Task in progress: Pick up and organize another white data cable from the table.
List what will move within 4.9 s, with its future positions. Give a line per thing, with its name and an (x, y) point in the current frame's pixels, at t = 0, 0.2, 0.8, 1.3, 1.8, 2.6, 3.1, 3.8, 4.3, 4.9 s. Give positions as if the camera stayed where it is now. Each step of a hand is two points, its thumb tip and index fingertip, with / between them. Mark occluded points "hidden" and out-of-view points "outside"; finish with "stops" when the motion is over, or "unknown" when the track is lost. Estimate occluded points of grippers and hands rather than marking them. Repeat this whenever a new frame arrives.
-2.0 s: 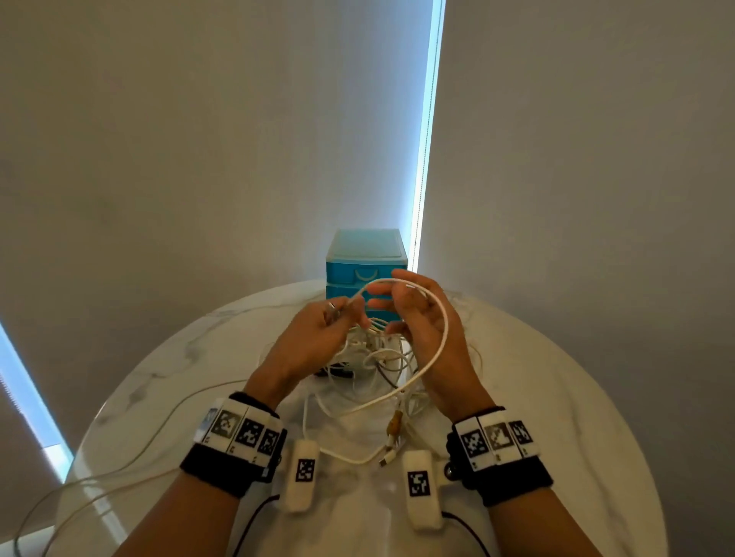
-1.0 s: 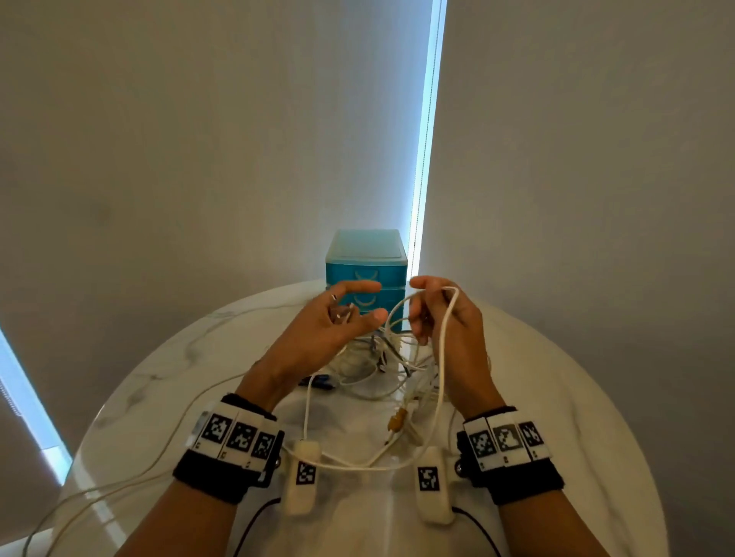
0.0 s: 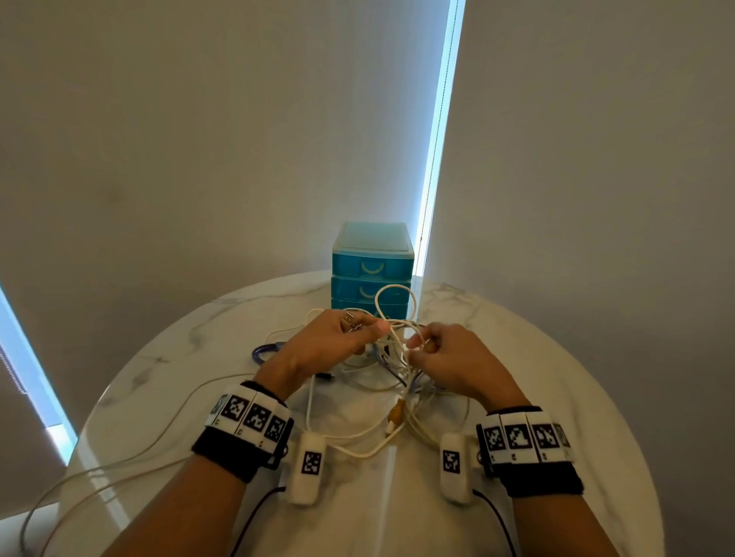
white data cable: (390, 322) (386, 295) (347, 300) (349, 306) (319, 304) (325, 311) (340, 310) (375, 250) (356, 294) (284, 223)
bunch of pale pink and beige cables: (178, 425) (180, 424) (186, 434) (176, 439) (171, 438) (170, 441) (170, 437) hidden hidden (138, 379)
tangle of white and yellowish cables: (396, 368) (403, 349) (397, 370) (372, 346) (367, 348) (365, 355) (384, 354) (354, 359) stops
left hand: (386, 320)/(392, 326) (392, 336)/(395, 345) (412, 338)/(412, 331) (324, 280)/(332, 300) (310, 257)/(328, 275) (325, 254)/(342, 273) (353, 267)/(358, 293) (322, 248)/(301, 272) (221, 205)/(213, 229) (258, 267)/(255, 300)
right hand: (406, 350)/(410, 345) (458, 278)/(444, 281) (398, 280)/(390, 281) (413, 298)/(425, 295) (401, 314)/(423, 295) (359, 308)/(365, 313) (416, 279)/(408, 295) (471, 203)/(451, 258) (387, 269)/(383, 253) (190, 97)/(188, 82)

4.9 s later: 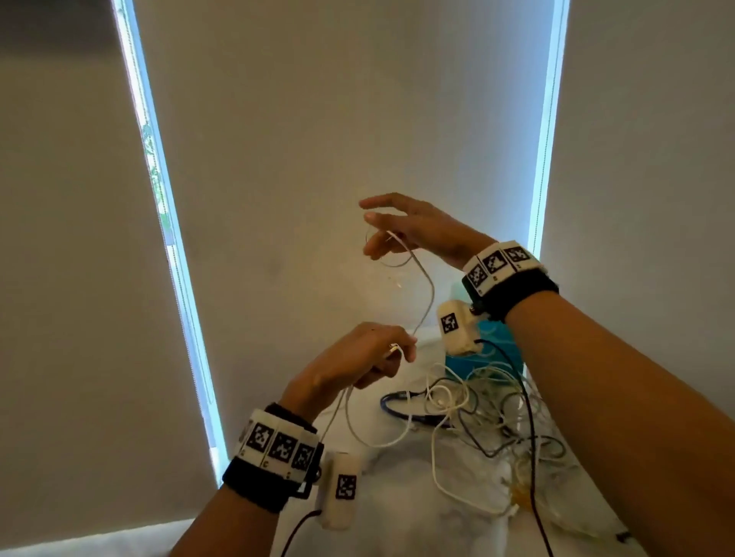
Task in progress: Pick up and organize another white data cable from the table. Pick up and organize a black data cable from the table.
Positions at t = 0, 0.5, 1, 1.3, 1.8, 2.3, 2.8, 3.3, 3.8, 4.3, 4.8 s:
white data cable: (430, 301) (420, 308) (418, 330) (329, 319) (361, 350) (380, 381) (315, 442) (328, 456) (322, 452) (314, 454) (307, 454)
black multi-head data cable: (442, 420) (442, 420) (442, 420) (442, 420) (442, 420) (442, 420) (442, 420) (506, 407) (470, 389) (445, 378) (420, 379)
bunch of pale pink and beige cables: (333, 416) (353, 403) (387, 386) (324, 422) (354, 364) (374, 388) (301, 468) (320, 468) (314, 465) (306, 466) (298, 469)
tangle of white and yellowish cables: (482, 416) (482, 416) (482, 416) (482, 416) (482, 416) (485, 436) (501, 413) (518, 422) (500, 415) (479, 404) (463, 404)
left hand: (410, 335)/(410, 361) (395, 307)/(409, 322) (404, 319)/(430, 332) (304, 276)/(314, 281) (388, 268)/(382, 297) (433, 295)/(430, 330) (465, 361)/(458, 385) (480, 351)/(489, 367) (417, 330)/(431, 338) (413, 330)/(430, 329) (410, 330)/(426, 329)
right hand: (369, 220)/(363, 206) (423, 282)/(418, 274) (449, 310)/(441, 304) (461, 290)/(455, 281) (439, 338)/(431, 324) (452, 396)/(457, 393) (527, 352)/(526, 354) (499, 388)/(491, 387) (529, 400)/(523, 397) (500, 421)/(502, 417) (467, 407)/(482, 417)

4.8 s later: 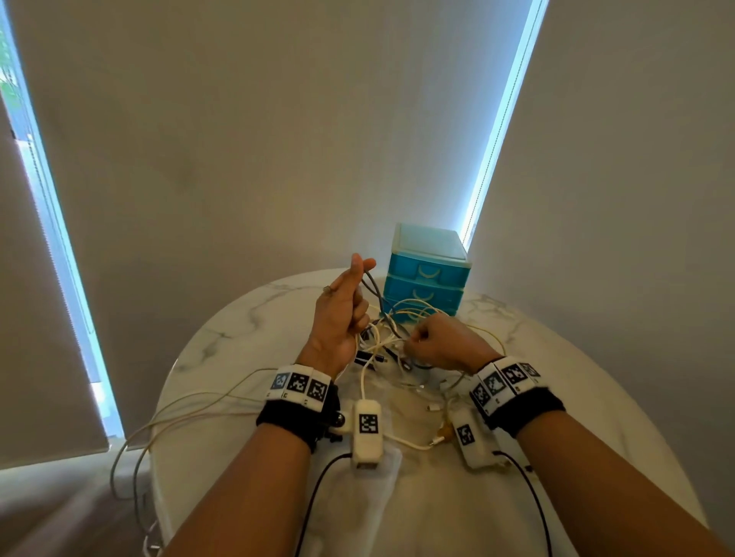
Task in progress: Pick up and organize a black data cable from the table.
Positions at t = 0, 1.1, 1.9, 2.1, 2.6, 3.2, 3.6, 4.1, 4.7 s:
white data cable: (218, 394) (220, 407) (234, 394) (240, 396) (253, 396) (409, 358) (452, 341) (459, 318) (447, 286)
black multi-head data cable: (382, 312) (429, 265) (444, 366) (438, 379) (429, 377) (457, 346) (489, 337) (452, 325) (420, 327)
bunch of pale pink and beige cables: (207, 411) (204, 408) (218, 406) (223, 409) (237, 410) (410, 364) (457, 346) (469, 324) (453, 295)
tangle of white and yellowish cables: (408, 345) (565, 377) stops
left hand: (357, 261)/(373, 263) (356, 272)/(365, 291) (385, 262)/(405, 283) (389, 283)/(407, 286) (421, 285)/(427, 302) (472, 276)/(478, 282) (476, 385)/(470, 324) (421, 314)/(417, 316) (433, 292)/(427, 279)
right hand: (403, 348)/(416, 357) (504, 178)/(501, 193) (420, 313)/(403, 301) (419, 319)/(417, 313) (406, 322)/(419, 319) (423, 316)/(414, 331) (493, 286)/(468, 314) (584, 300)/(574, 319) (463, 309)/(466, 329)

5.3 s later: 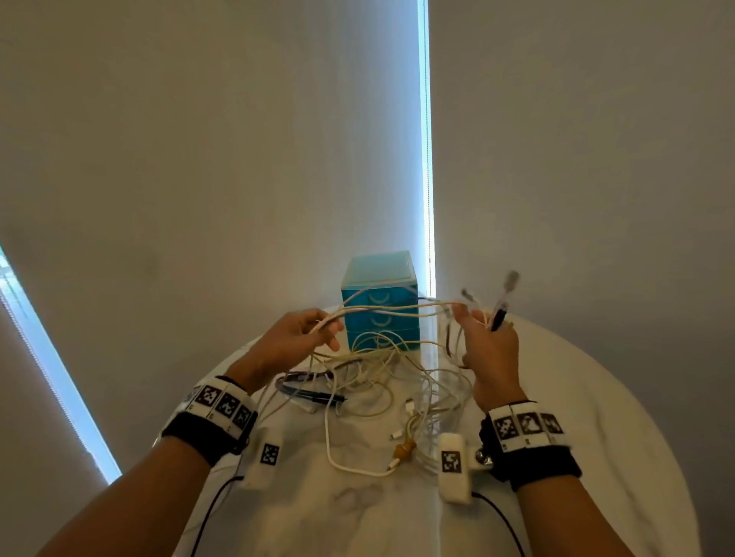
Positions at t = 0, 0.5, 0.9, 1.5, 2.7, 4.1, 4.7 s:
white data cable: (390, 308) (381, 336) (397, 321) (366, 323) (432, 312) (391, 286) (474, 300)
black multi-head data cable: (339, 362) (381, 356) (381, 331) (390, 345) (421, 317) (401, 279) (431, 320)
bunch of pale pink and beige cables: (390, 311) (381, 339) (403, 320) (375, 315) (442, 309) (397, 288) (480, 298)
left hand: (337, 326)/(341, 330) (370, 354)/(373, 353) (342, 350)/(337, 349) (357, 353)/(367, 358) (390, 356)/(386, 349) (387, 277)/(403, 285) (376, 379)/(356, 350)
right hand: (460, 299)/(467, 313) (395, 314)/(386, 343) (477, 282)/(455, 281) (372, 315)/(365, 328) (489, 281)/(485, 287) (346, 345)/(357, 344) (458, 291)/(438, 308)

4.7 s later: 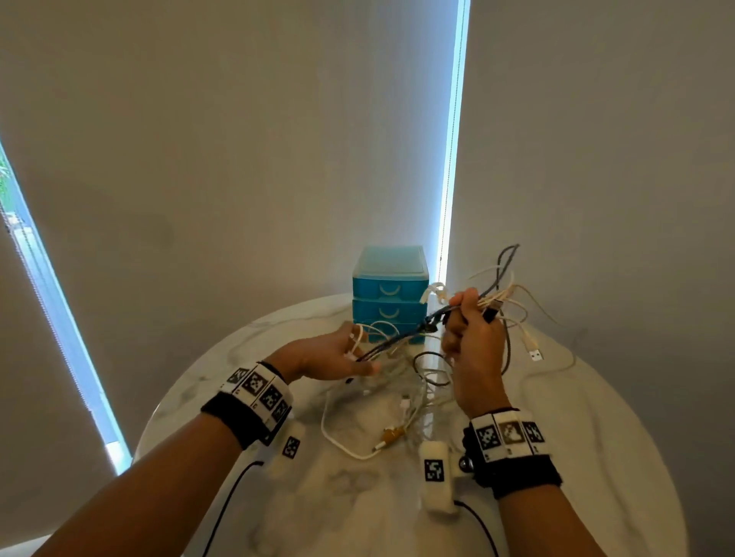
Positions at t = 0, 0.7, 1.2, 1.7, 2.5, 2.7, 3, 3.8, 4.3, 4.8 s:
white data cable: (488, 301) (445, 287) (367, 284) (273, 191) (175, 347) (219, 345) (273, 322) (275, 348) (335, 305) (321, 325)
black multi-head data cable: (442, 316) (431, 295) (367, 290) (243, 186) (166, 374) (204, 379) (209, 345) (257, 360) (326, 310) (268, 359)
bunch of pale pink and beige cables: (494, 299) (449, 287) (370, 288) (278, 176) (176, 361) (220, 354) (277, 322) (275, 355) (345, 298) (325, 329)
left hand: (381, 369)/(363, 338) (417, 230)/(402, 269) (391, 270)/(378, 280) (193, 172)/(216, 167) (213, 315)/(259, 240) (263, 335)/(277, 346) (249, 322)/(236, 357) (317, 306)/(296, 317) (332, 312)/(329, 300) (327, 281)/(325, 283)
right hand: (473, 290)/(452, 304) (416, 297)/(413, 326) (357, 312)/(361, 335) (347, 172)/(342, 188) (234, 222)/(255, 276) (260, 217)/(282, 257) (343, 238)/(354, 270) (341, 254)/(334, 287) (360, 275)/(335, 292) (346, 287)/(322, 293)

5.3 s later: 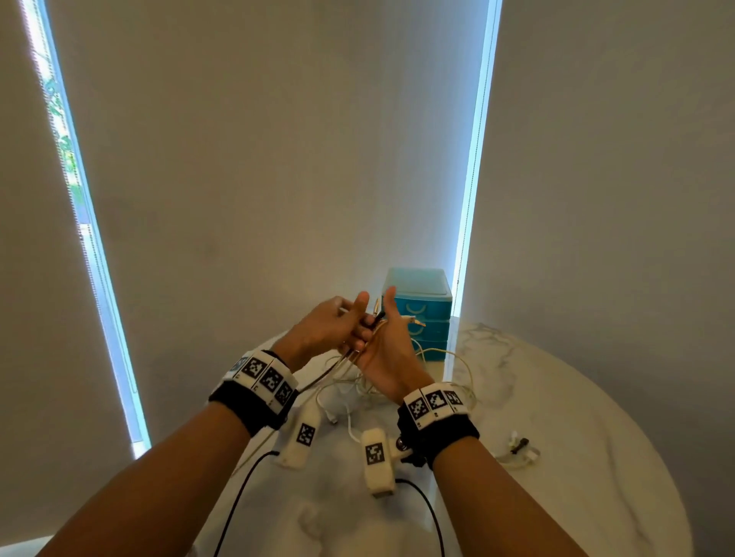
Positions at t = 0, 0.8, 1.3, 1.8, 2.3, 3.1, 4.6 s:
white data cable: (350, 356) (264, 408) (277, 398) (263, 406) (263, 408) (258, 411) (257, 400)
black multi-head data cable: (324, 372) (237, 462) (275, 431) (259, 452) (261, 450) (258, 452) (243, 455)
bunch of pale pink and beige cables: (339, 370) (242, 421) (262, 440) (251, 456) (253, 457) (250, 455) (246, 422)
left hand: (371, 291)/(369, 318) (401, 323)/(413, 339) (394, 312)/(399, 345) (384, 325)/(388, 364) (387, 324)/(393, 361) (371, 311)/(385, 344) (370, 313)/(379, 327)
right hand: (385, 289)/(365, 324) (402, 317)/(380, 331) (440, 334)/(432, 334) (413, 343)/(416, 340) (407, 351)/(414, 337) (414, 344)/(413, 333) (398, 348)/(397, 352)

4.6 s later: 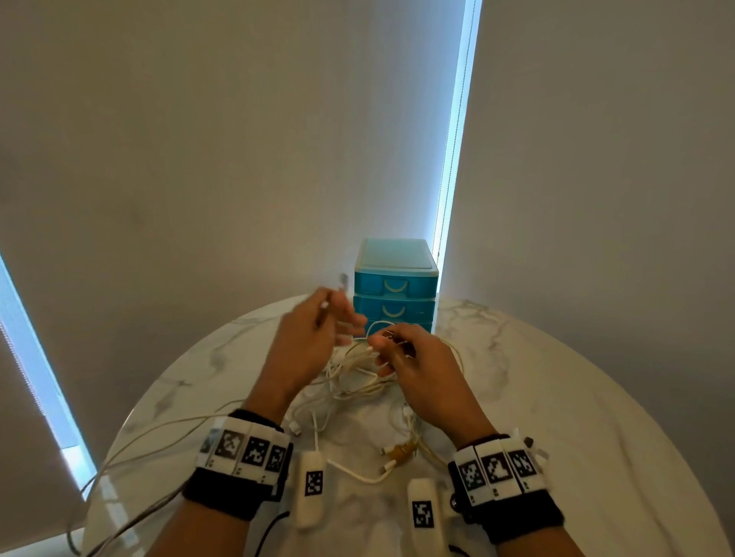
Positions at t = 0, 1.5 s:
white data cable: (184, 420) (187, 438)
bunch of pale pink and beige cables: (167, 454) (191, 428)
left hand: (340, 294)/(351, 311) (363, 309)/(383, 315)
right hand: (377, 338)/(375, 342) (380, 323)/(381, 319)

